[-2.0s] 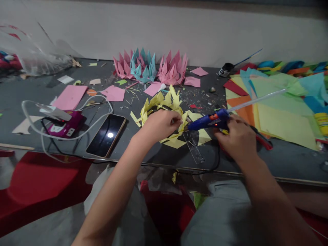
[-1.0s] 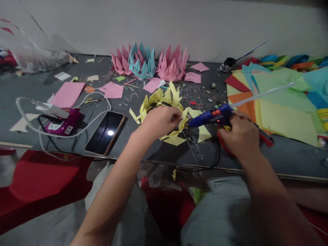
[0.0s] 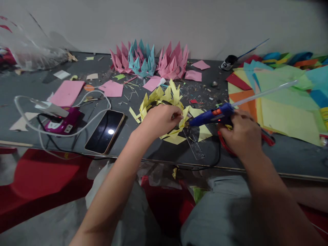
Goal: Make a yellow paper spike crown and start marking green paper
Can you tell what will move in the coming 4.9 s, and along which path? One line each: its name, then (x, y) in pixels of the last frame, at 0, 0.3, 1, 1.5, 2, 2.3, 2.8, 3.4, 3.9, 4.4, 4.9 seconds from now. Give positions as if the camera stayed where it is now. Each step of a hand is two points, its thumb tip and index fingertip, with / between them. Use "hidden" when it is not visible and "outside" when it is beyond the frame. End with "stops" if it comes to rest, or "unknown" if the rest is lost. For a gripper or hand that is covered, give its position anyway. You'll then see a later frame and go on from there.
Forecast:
blue hot glue gun: (217, 115) (216, 116) (236, 107) (240, 107) stops
left hand: (179, 117)/(181, 119) (179, 117)/(180, 119) (183, 118)/(183, 121) (186, 120)/(181, 120) (180, 119)/(182, 113) (180, 118)/(184, 109) (185, 123)/(184, 110) (183, 122)/(184, 109) (184, 122)/(184, 109) stops
right hand: (219, 123)/(221, 116) (219, 123)/(220, 116) (242, 115)/(246, 110) (208, 122)/(205, 121) (189, 129)/(189, 129) (192, 128)/(191, 129) (213, 121)/(210, 123) (235, 118)/(232, 120) outside outside outside

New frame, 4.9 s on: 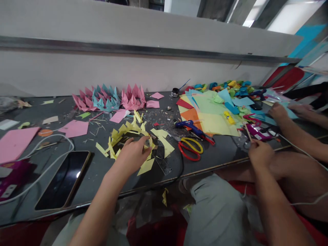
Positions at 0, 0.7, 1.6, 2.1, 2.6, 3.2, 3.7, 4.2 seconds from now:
yellow glue stick: (229, 118) (229, 118) (189, 102) (153, 158) (151, 156) (150, 156) (152, 155) (153, 156)
thin wooden stick: (249, 134) (229, 132) (219, 136) stops
left hand: (149, 147)/(149, 138) (148, 147)/(149, 139) (145, 146)/(148, 150) (151, 148)/(149, 155) (149, 150)/(144, 162) (149, 153)/(144, 164) (153, 156)/(149, 157) (142, 154)/(150, 155)
right hand: (252, 143)/(251, 140) (233, 138)/(230, 137) (188, 105)/(193, 104) (159, 163)/(158, 155) (155, 161)/(154, 154) (154, 160)/(156, 152) (155, 158)/(160, 151) (154, 159)/(160, 153)

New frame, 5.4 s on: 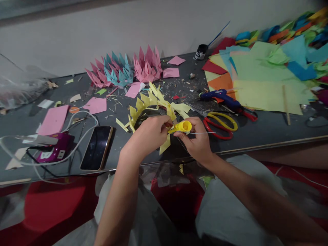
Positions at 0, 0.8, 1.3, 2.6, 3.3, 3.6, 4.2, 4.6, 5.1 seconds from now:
yellow paper spike crown: (152, 112) (153, 112) (154, 112) (157, 115) (154, 119) (155, 121) (153, 123) (154, 127) (154, 127)
yellow glue stick: (181, 127) (182, 127) (182, 127) (184, 114) (190, 114) (190, 116) (192, 118) (196, 114) (158, 122)
left hand: (163, 128)/(173, 129) (163, 129)/(173, 130) (164, 131)/(173, 130) (172, 130)/(173, 126) (168, 128)/(170, 125) (164, 124)/(166, 131) (168, 129)/(169, 134) (181, 123)/(188, 104) (158, 128)/(155, 125)
right hand: (176, 131)/(182, 126) (176, 132)/(183, 127) (176, 132)/(183, 126) (182, 121)/(191, 117) (188, 118)/(193, 110) (188, 121)/(193, 113) (189, 123)/(194, 112) (192, 122)/(206, 106) (180, 127)/(179, 128)

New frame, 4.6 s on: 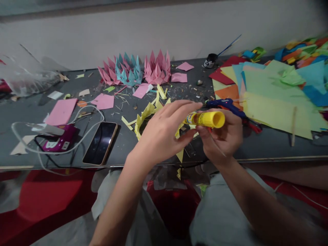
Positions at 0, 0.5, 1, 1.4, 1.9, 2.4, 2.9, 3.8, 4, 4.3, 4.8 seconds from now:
yellow paper spike crown: (155, 120) (155, 120) (155, 120) (162, 125) (160, 126) stops
yellow glue stick: (205, 120) (165, 124) (166, 123) (163, 122) (170, 127) (174, 129) (175, 128) (172, 129) (173, 129) (176, 131) (176, 130)
red and yellow handled scissors: (227, 127) (227, 127) (227, 127) (227, 127) (227, 127) (227, 127) (227, 127) (218, 121) (223, 108) (190, 122) (190, 119)
left hand: (189, 127)/(198, 108) (164, 129)/(161, 126) (164, 129)/(164, 123) (162, 127)/(160, 124) (169, 134)/(167, 130) (169, 135)/(171, 132) (171, 136)/(172, 132) (171, 137)/(170, 130) (171, 138)/(171, 131) (173, 138)/(172, 135) (167, 137)/(169, 138)
right hand: (200, 127)/(215, 112) (185, 131)/(183, 132) (186, 138)/(187, 139) (181, 141)/(182, 142) (177, 138)/(175, 140) (176, 137)/(178, 137) (178, 138)/(175, 138) (217, 127)/(221, 120) (213, 120)/(217, 113) (183, 134)/(188, 123) (182, 130)/(189, 121)

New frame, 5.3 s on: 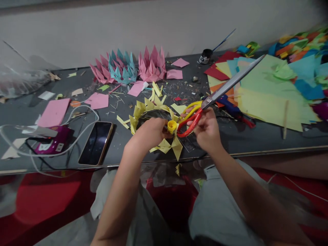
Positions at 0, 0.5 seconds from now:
red and yellow handled scissors: (201, 109) (192, 112)
right hand: (188, 119)/(196, 112) (182, 123)/(188, 116)

